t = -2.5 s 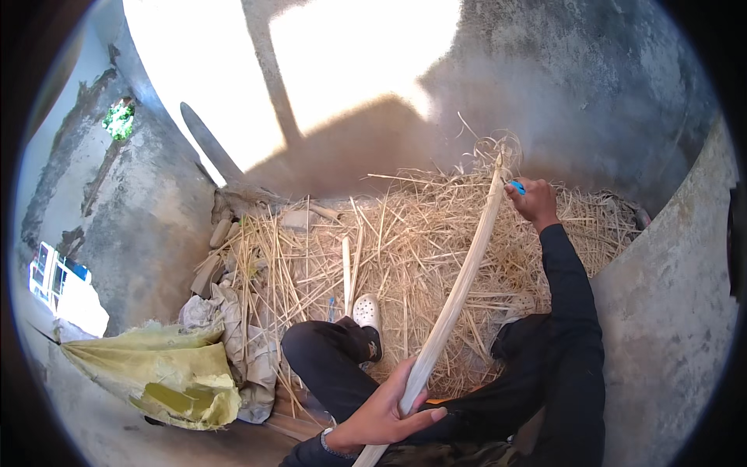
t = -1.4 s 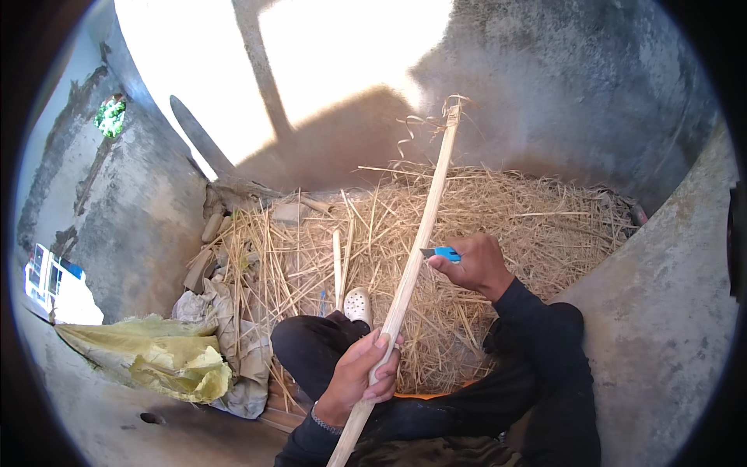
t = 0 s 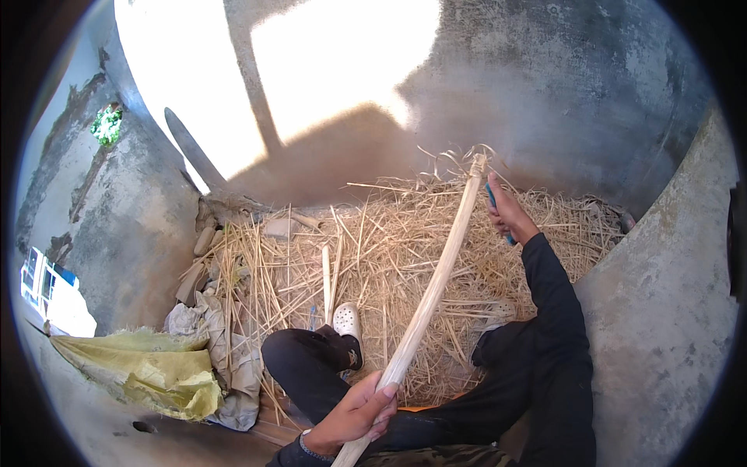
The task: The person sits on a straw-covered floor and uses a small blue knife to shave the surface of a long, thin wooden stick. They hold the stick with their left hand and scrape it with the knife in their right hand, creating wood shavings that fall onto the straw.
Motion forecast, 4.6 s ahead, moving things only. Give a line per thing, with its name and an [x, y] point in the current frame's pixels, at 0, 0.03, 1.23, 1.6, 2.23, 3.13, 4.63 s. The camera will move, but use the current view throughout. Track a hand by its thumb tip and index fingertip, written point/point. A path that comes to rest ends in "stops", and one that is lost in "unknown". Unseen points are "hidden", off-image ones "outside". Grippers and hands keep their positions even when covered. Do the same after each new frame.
long pale wooden stick: [427, 306] [426, 303] [420, 307] [383, 280] [394, 293] [414, 301] [401, 300]
small blue utility knife: [494, 202] [495, 203] [492, 189] [445, 209] [427, 267] [466, 214] [441, 263]
left hand: [396, 388]/[401, 394] [395, 385]/[401, 391] [390, 383]/[386, 382] [367, 357]/[370, 356] [377, 358]/[388, 355] [392, 391]/[394, 379] [380, 367]/[384, 338]
right hand: [497, 177]/[505, 210] [497, 175]/[503, 214] [485, 179]/[492, 197] [431, 199]/[449, 223] [411, 273]/[441, 276] [449, 212]/[468, 226] [425, 270]/[458, 274]

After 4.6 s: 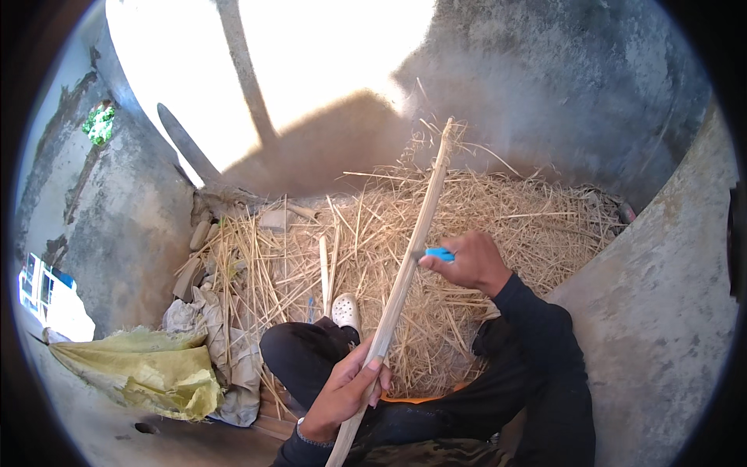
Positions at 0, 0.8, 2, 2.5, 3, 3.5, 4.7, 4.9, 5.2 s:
long pale wooden stick: [399, 292] [434, 301] [403, 292] [408, 292] [435, 308] [402, 290] [440, 316] [429, 303] [421, 302]
small blue utility knife: [439, 253] [496, 191] [429, 271] [445, 231] [505, 173] [427, 273] [516, 177] [497, 198] [468, 219]
left hand: [380, 361]/[383, 331] [402, 386]/[400, 349] [383, 383]/[375, 341] [387, 387]/[381, 347] [399, 404]/[399, 362] [378, 377]/[381, 334] [400, 412]/[404, 369] [390, 399]/[396, 359] [390, 369]/[404, 350]
right hand: [422, 260]/[455, 264] [470, 192]/[485, 215] [419, 256]/[445, 258] [426, 242]/[457, 239] [485, 168]/[509, 185] [412, 280]/[443, 274] [500, 168]/[511, 189] [478, 183]/[493, 210] [444, 217]/[446, 236]

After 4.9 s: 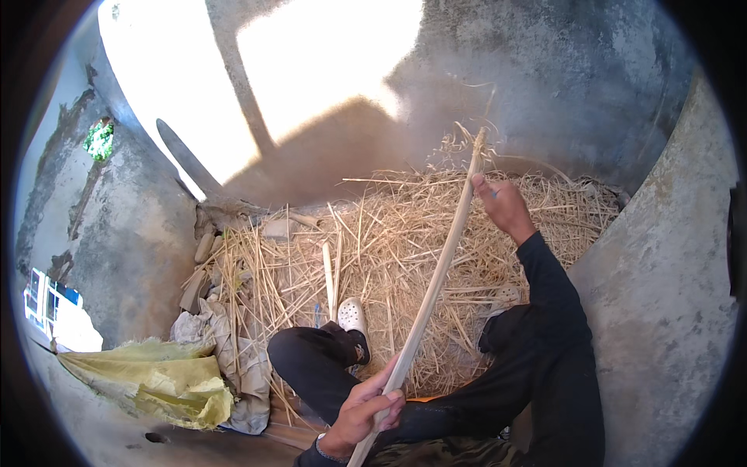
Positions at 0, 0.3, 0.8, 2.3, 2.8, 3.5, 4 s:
long pale wooden stick: [431, 299] [422, 299] [406, 255] [416, 267] [410, 264] [428, 263] [430, 276]
small blue utility knife: [493, 194] [464, 215] [458, 202] [457, 220] [448, 230] [483, 201] [508, 188]
left hand: [396, 395]/[401, 355] [394, 365]/[408, 347] [412, 258]/[417, 269] [413, 292]/[419, 277] [410, 286]/[414, 265] [417, 300]/[424, 278] [425, 301]/[432, 285]
right hand: [473, 179]/[490, 206] [441, 214]/[444, 233] [455, 208]/[462, 221] [436, 226]/[464, 240] [432, 235]/[461, 240] [467, 201]/[493, 214] [492, 184]/[514, 201]

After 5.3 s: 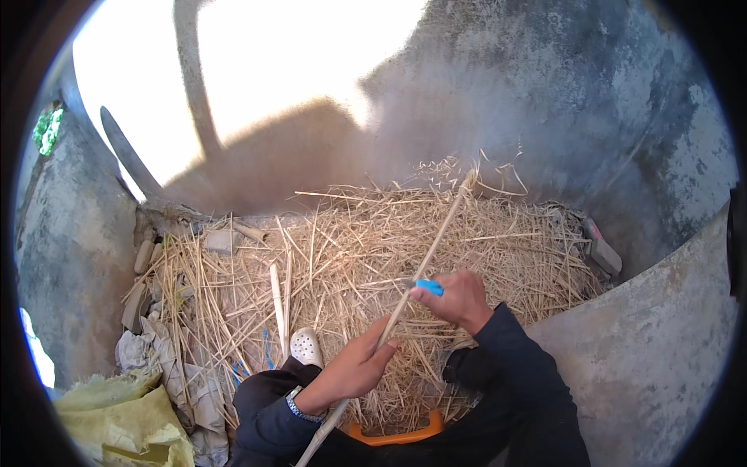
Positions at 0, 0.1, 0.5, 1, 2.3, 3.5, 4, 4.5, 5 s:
small blue utility knife: [428, 286] [424, 295] [473, 240] [471, 235] [446, 262] [460, 254] [423, 295] [410, 306] [418, 293]
left hand: [395, 342]/[400, 321] [394, 345]/[400, 323] [400, 354]/[408, 332] [396, 356]/[405, 332] [390, 363]/[408, 338] [397, 362]/[415, 351] [390, 330]/[400, 321] [384, 345]/[395, 337] [388, 350]/[396, 334]
right hand: [409, 295]/[440, 295] [404, 307]/[436, 300] [451, 242]/[472, 259] [450, 239]/[473, 255] [426, 269]/[453, 277] [435, 256]/[436, 270] [408, 308]/[442, 300] [396, 310]/[424, 307] [405, 296]/[433, 296]

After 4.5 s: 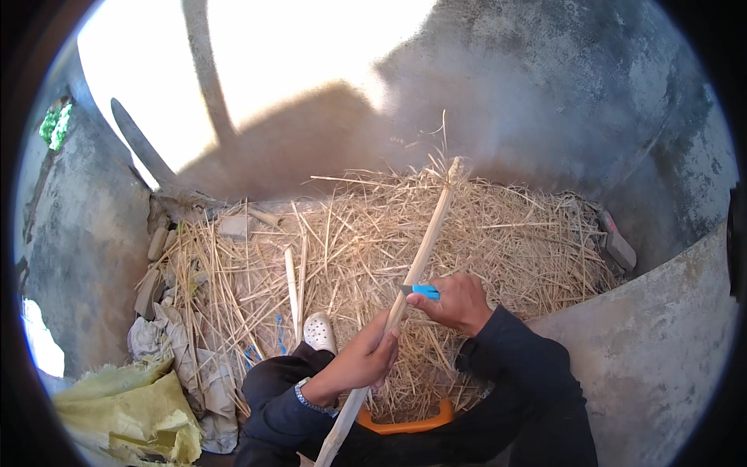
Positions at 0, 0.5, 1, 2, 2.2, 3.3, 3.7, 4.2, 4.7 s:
long pale wooden stick: [399, 306] [404, 303] [429, 319] [405, 303] [400, 305] [414, 311] [402, 299] stops
small blue utility knife: [425, 291] [433, 278] [501, 214] [427, 287] [426, 280] [466, 236] [442, 259] [424, 289] [426, 285]
left hand: [398, 330]/[409, 322] [402, 335]/[411, 318] [421, 353]/[429, 336] [402, 331]/[409, 313] [401, 333]/[406, 312] [407, 331]/[425, 335] [398, 311]/[411, 325] [397, 322]/[403, 336] [392, 319]/[402, 334]
right hand: [411, 295]/[438, 292] [420, 280]/[448, 281] [485, 210]/[509, 229] [409, 298]/[441, 292] [413, 284]/[448, 282] [451, 233]/[455, 258] [428, 270]/[451, 274] [409, 295]/[442, 295] [414, 285]/[445, 289]

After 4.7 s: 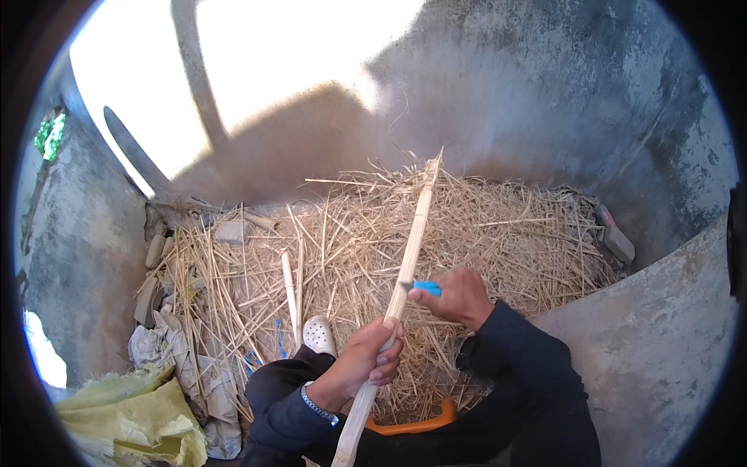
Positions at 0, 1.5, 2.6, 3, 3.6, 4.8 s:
long pale wooden stick: [397, 304] [393, 307] [392, 305] [401, 302] [420, 312] [401, 319]
small blue utility knife: [426, 287] [416, 308] [419, 310] [432, 285] hidden [442, 248]
left hand: [392, 323]/[403, 337] [396, 333]/[403, 343] [388, 336]/[395, 347] [393, 343]/[399, 353] [411, 357]/[412, 365] [404, 341]/[412, 344]
right hand: [414, 288]/[445, 291] [405, 312]/[438, 309] [405, 311]/[436, 310] [419, 284]/[448, 289] [469, 211]/[485, 245] [425, 262]/[458, 267]

